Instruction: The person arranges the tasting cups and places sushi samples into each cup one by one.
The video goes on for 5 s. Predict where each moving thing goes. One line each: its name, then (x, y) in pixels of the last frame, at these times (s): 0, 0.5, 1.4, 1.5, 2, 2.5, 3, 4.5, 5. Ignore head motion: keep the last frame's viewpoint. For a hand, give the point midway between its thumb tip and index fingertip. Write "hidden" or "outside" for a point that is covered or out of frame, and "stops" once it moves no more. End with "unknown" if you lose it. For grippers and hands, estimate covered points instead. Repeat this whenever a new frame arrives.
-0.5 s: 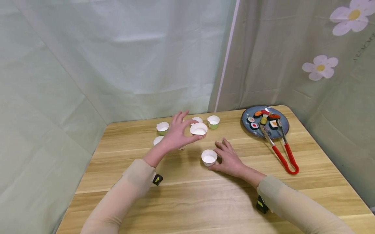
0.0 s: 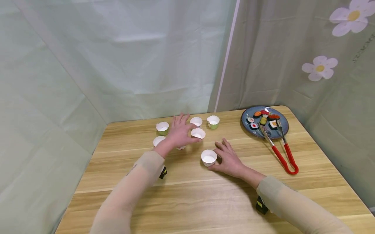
white patterned paper cup: (209, 157) (209, 157) (209, 157) (209, 157) (212, 155) (220, 143) (221, 133) hidden (217, 137)
left hand: (192, 134) (195, 135) (190, 129) (188, 127) (181, 132) (179, 152) (180, 167) (178, 170) (178, 171)
right hand: (203, 162) (203, 162) (204, 162) (204, 162) (207, 159) (216, 148) (217, 136) unknown

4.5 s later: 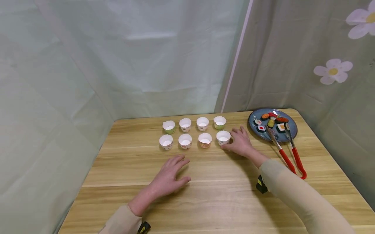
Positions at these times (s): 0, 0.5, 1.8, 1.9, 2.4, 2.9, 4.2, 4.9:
red-handled metal tongs: (288, 150) (288, 150) (288, 150) (288, 150) (288, 150) (288, 150) (290, 148) (296, 130)
left hand: (183, 170) (183, 171) (174, 154) (171, 151) (156, 132) (146, 125) (158, 128) (161, 127)

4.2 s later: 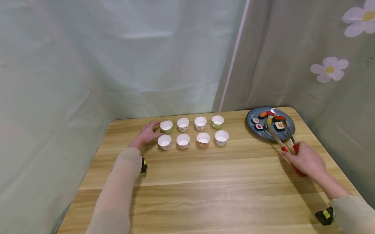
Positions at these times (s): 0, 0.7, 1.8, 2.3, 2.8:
red-handled metal tongs: (289, 147) (295, 129) (291, 134) (292, 136) (294, 134)
right hand: (283, 153) (296, 135) (298, 140) (296, 142) (300, 140)

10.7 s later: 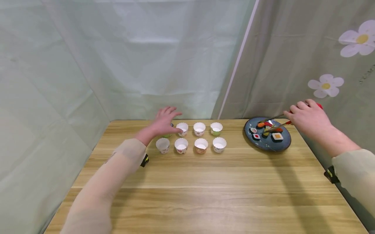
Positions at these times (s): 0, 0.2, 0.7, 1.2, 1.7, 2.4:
red-handled metal tongs: (282, 121) (281, 122) (272, 124) (273, 125) (273, 126) (269, 117)
sushi roll with red center: (256, 136) (256, 136) (256, 136) (256, 136) (257, 136) (251, 126)
right hand: (286, 117) (283, 120) (274, 122) (275, 122) (277, 124) (271, 114)

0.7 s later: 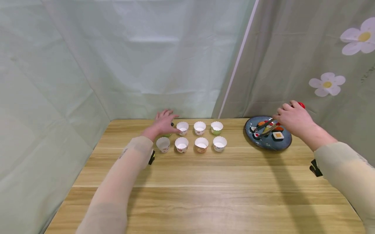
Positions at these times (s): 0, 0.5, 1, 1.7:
red-handled metal tongs: (273, 124) (273, 124) (274, 125) (269, 116)
sushi roll with red center: (257, 136) (257, 136) (258, 136) (251, 125)
right hand: (274, 121) (276, 122) (277, 123) (272, 113)

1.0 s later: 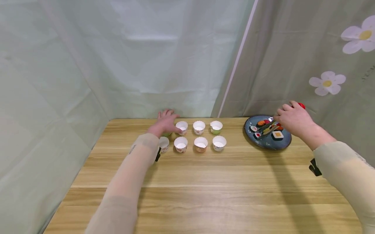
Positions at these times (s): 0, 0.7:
red-handled metal tongs: (274, 124) (269, 116)
sushi roll with red center: (257, 135) (251, 125)
right hand: (277, 122) (271, 112)

